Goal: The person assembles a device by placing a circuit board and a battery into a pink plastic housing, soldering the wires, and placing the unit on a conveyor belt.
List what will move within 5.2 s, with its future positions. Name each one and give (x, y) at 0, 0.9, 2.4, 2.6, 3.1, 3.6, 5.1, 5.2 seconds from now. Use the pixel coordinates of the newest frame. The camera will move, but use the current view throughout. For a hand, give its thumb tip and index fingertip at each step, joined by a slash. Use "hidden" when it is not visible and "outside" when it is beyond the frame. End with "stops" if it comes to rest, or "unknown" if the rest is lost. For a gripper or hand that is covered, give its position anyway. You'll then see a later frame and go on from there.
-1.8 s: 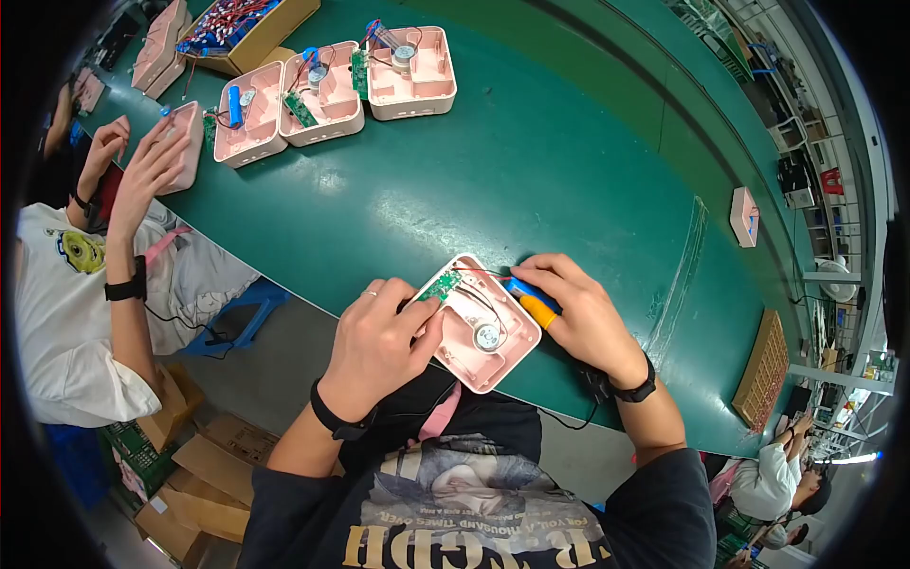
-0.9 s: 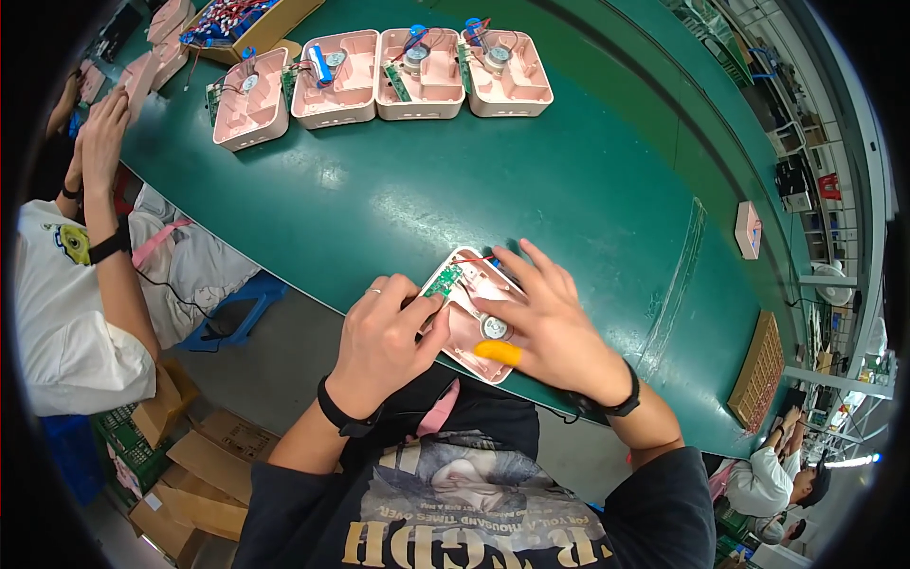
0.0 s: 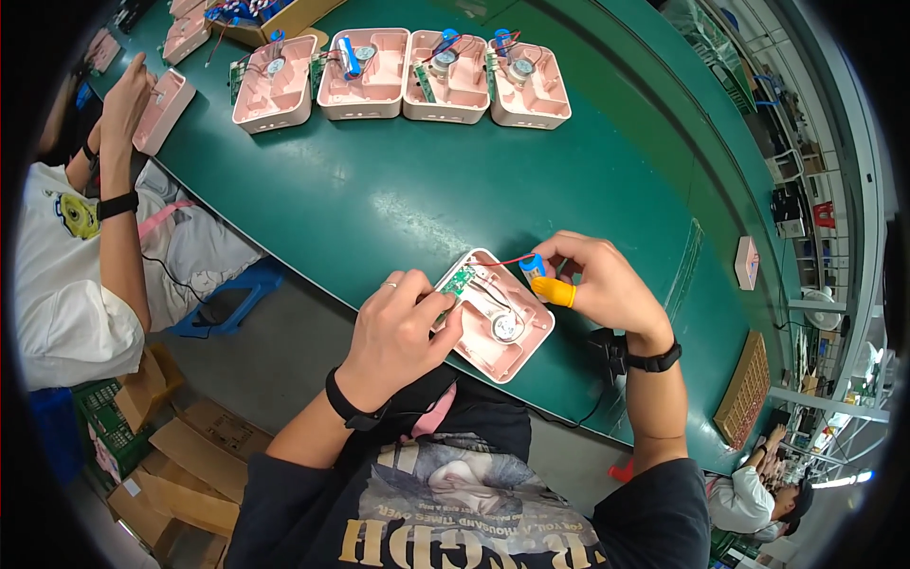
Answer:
pink plastic housing: (496, 316) (495, 315) (624, 160) (653, 138) (669, 160) stops
pink plastic housing: (529, 85) (529, 85) (532, 79) (530, 111) (483, 286) (463, 302) (439, 297) (440, 297)
blue cylindrical battery: (535, 269) (512, 288) (643, 161) (669, 143) (680, 167) stops
blue cylindrical battery: (502, 41) (502, 41) (500, 40) (506, 66) (528, 259) (497, 265) hidden hidden
green circuit board: (456, 283) (458, 289) (626, 133) hidden hidden hidden hidden hidden
green circuit board: (492, 75) (492, 75) hidden hidden (485, 219) (476, 238) (402, 240) (403, 240)
left hand: (450, 309)/(445, 301) (456, 311)/(445, 310) (523, 155)/(513, 108) (505, 174)/(492, 145) (434, 310)/(419, 276) (442, 225)/(461, 194) (402, 227)/(409, 205) (403, 228)/(410, 205)
right hand: (535, 285)/(533, 264) (534, 310)/(533, 293) (629, 188)/(664, 175) (654, 150)/(687, 150) (582, 230)/(587, 197) (484, 282)/(484, 249) (441, 261)/(450, 252) (443, 261)/(453, 252)

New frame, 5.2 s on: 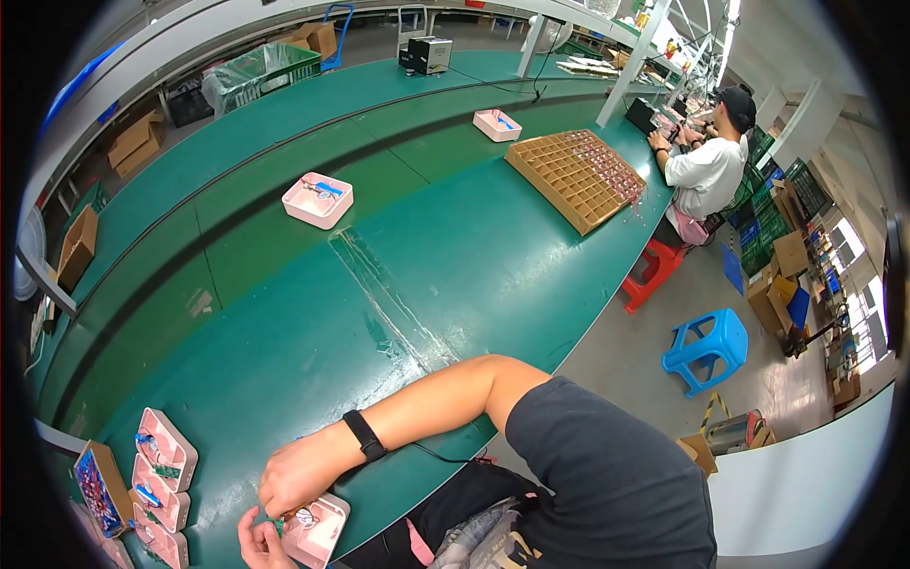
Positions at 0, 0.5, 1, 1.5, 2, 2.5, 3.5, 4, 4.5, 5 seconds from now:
pink plastic housing: (316, 529) (317, 528) (306, 531) (315, 518) (316, 517) (318, 517) (328, 524) (330, 522) (336, 520) (311, 518)
green circuit board: (276, 526) (273, 523) (268, 526) (284, 502) (283, 500) (279, 497) (295, 507) (296, 508) (300, 509) (277, 515)
left hand: (267, 523)/(256, 508) (279, 522)/(264, 509) (278, 523)/(253, 512) (297, 512)/(270, 504) (300, 511)/(265, 501) (334, 532)/(258, 508) (311, 525)/(282, 509) (313, 524)/(294, 518) (313, 523)/(302, 518) (292, 529)/(283, 523)
right hand: (292, 515)/(288, 505) (294, 511)/(288, 508) (288, 505)/(279, 501) (303, 490)/(274, 492) (303, 487)/(285, 484) (302, 487)/(291, 480) (312, 492)/(296, 491) (315, 497)/(300, 496) (317, 492)/(303, 493) (289, 478)/(274, 477)

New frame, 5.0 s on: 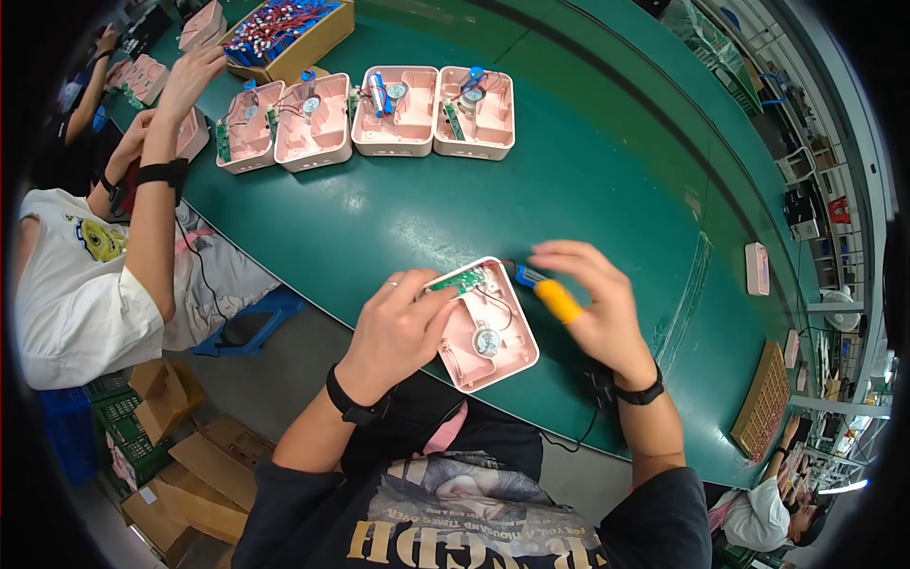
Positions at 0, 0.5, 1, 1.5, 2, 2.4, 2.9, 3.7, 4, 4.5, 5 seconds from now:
pink plastic housing: (482, 326) (483, 311) (481, 314) (482, 316) (485, 324) (488, 326) (490, 325) (486, 325) (488, 326) (488, 327) (427, 315)
blue cylindrical battery: (529, 277) (493, 232) (452, 237) (489, 249) (496, 251) (534, 241) (552, 271) (555, 274) (527, 300) (530, 277) (440, 288)
green circuit board: (458, 283) (457, 267) (451, 273) (456, 279) (446, 292) (450, 294) (451, 296) (448, 298) (450, 299) (452, 293) (400, 282)
left hand: (448, 305)/(451, 293) (436, 289)/(442, 274) (435, 294)/(439, 279) (447, 302)/(449, 289) (450, 310)/(447, 302) (449, 316)/(443, 309) (451, 315)/(444, 310) (451, 315)/(446, 307) (452, 316)/(445, 309) (450, 315)/(443, 310) (398, 306)/(391, 301)
right hand: (538, 294)/(532, 276) (509, 346)/(496, 326) (533, 331)/(524, 319) (498, 326)/(490, 296) (526, 259)/(513, 236) (529, 258)/(518, 236) (541, 285)/(529, 258) (546, 278)/(544, 268) (542, 287)/(537, 275) (537, 288)/(526, 269) (463, 314)/(450, 282)

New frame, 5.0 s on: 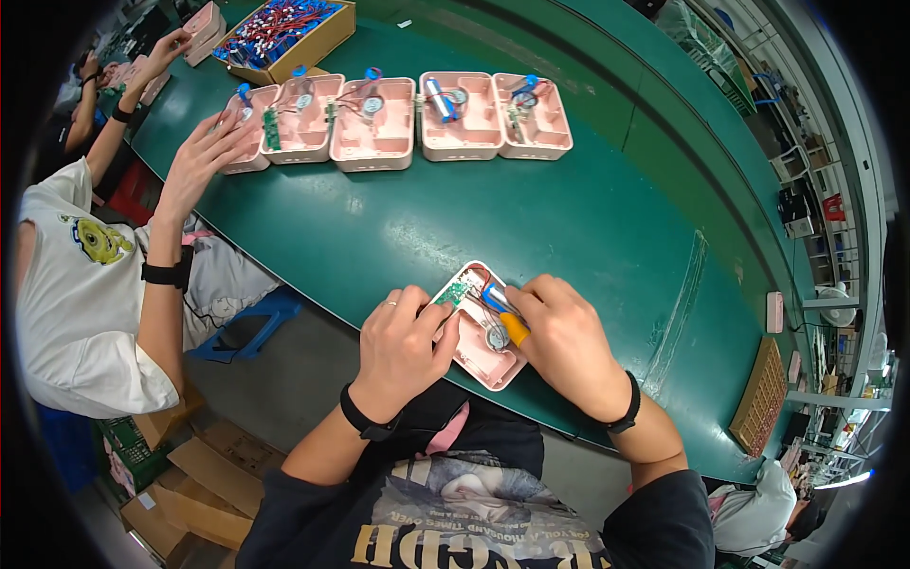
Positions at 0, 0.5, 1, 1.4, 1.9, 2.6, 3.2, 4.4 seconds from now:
pink plastic housing: (483, 326) (452, 320) (447, 318) (447, 320) (453, 322) (467, 326) (681, 176) (716, 213)
pink plastic housing: (533, 117) (533, 117) (533, 117) (533, 117) (533, 117) (533, 117) (544, 162) (437, 327)
blue cylindrical battery: (499, 299) (466, 294) (469, 295) (469, 294) (471, 298) (492, 301) (692, 177) (726, 217)
blue cylindrical battery: (528, 85) (528, 85) (528, 85) (528, 85) (528, 85) (528, 85) (550, 131) (463, 347)
green circuit board: (454, 293) (431, 290) (429, 295) (429, 295) (426, 297) (427, 305) hidden hidden
green circuit board: (513, 125) (513, 125) (513, 125) (513, 125) (513, 125) (513, 125) (513, 160) (434, 286)
left hand: (453, 318)/(445, 313) (429, 312)/(421, 308) (430, 311)/(422, 308) (430, 312)/(423, 307) (426, 315)/(419, 310) (455, 267)/(456, 257) (521, 220)/(506, 186) (411, 289)/(404, 280)
right hand: (519, 323)/(509, 293) (490, 315)/(476, 289) (497, 317)/(484, 293) (498, 317)/(486, 299) (493, 304)/(484, 285) (470, 362)/(490, 274) (669, 177)/(700, 161) (472, 349)/(472, 326)

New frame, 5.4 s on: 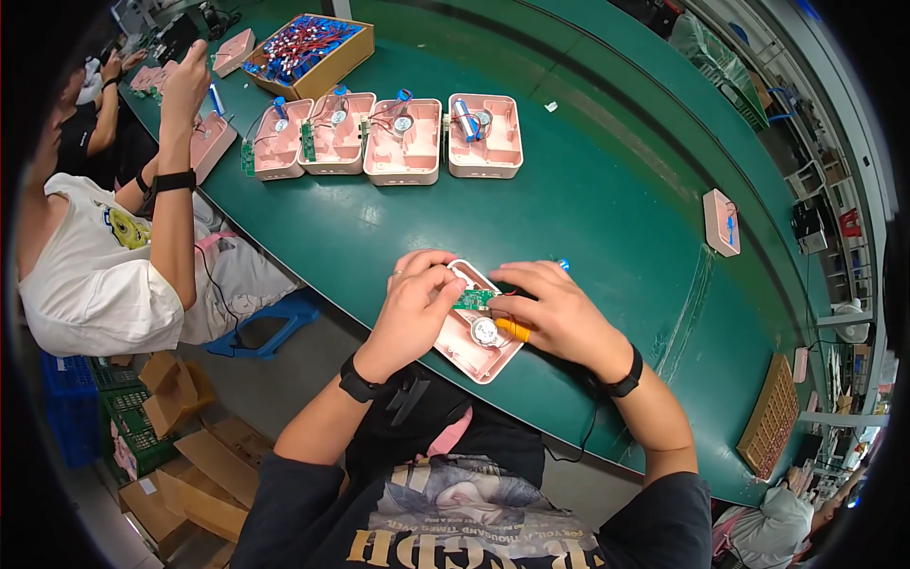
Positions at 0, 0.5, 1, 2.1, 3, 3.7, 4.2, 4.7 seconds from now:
pink plastic housing: (476, 323) (481, 318) (485, 321) (491, 338) (494, 341) (418, 328) (420, 310) (415, 304)
green circuit board: (473, 300) (486, 285) (508, 276) (474, 298) (483, 301) (405, 290) (394, 281) (394, 278)
left hand: (456, 285)/(453, 285) (446, 320)/(447, 267) (454, 317)/(467, 273) (472, 319)/(468, 271) (471, 326)/(471, 316) (406, 316)/(404, 305) (397, 308)/(390, 305) (401, 305)/(392, 302)
right hand: (507, 322)/(500, 301) (517, 306)/(514, 292) (533, 301)/(534, 283) (510, 311)/(506, 295) (516, 312)/(505, 304) (458, 302)/(439, 285) (483, 288)/(468, 259) (448, 323)/(442, 281)

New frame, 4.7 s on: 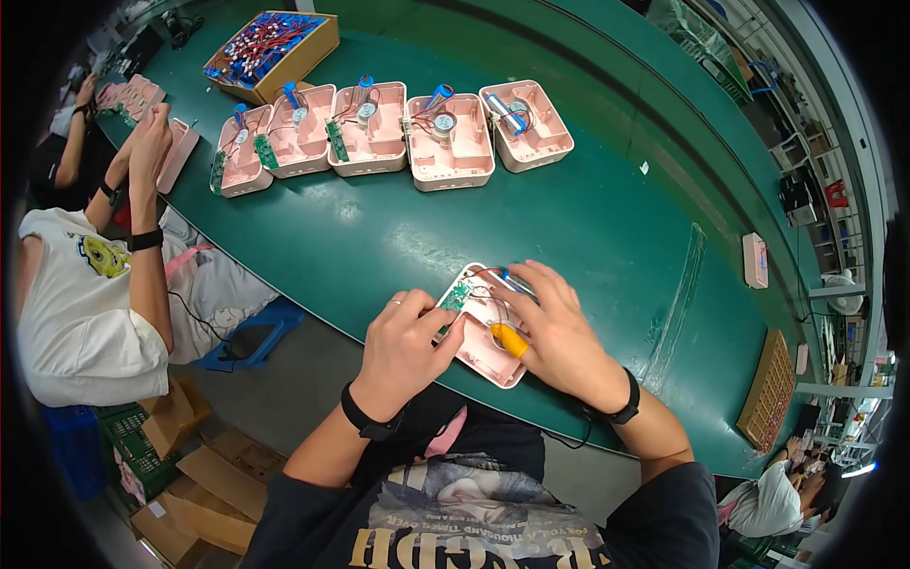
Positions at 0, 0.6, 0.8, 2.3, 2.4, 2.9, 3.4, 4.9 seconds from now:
pink plastic housing: (488, 326) (486, 329) (484, 328) hidden (479, 327) (486, 324) (506, 329) (687, 168)
pink plastic housing: (526, 125) (526, 125) (526, 125) (526, 125) (526, 125) (526, 125) (526, 125) (463, 305)
blue cylindrical battery: (512, 280) (512, 280) (512, 280) (490, 300) (489, 297) (500, 302) (517, 306) (696, 175)
right hand: (506, 336)/(500, 295) (507, 338)/(496, 316) (513, 327)/(498, 303) (520, 327)/(496, 293) (521, 327)/(497, 294) (513, 363)/(518, 308) (502, 389)/(511, 318) (496, 289)/(476, 269)

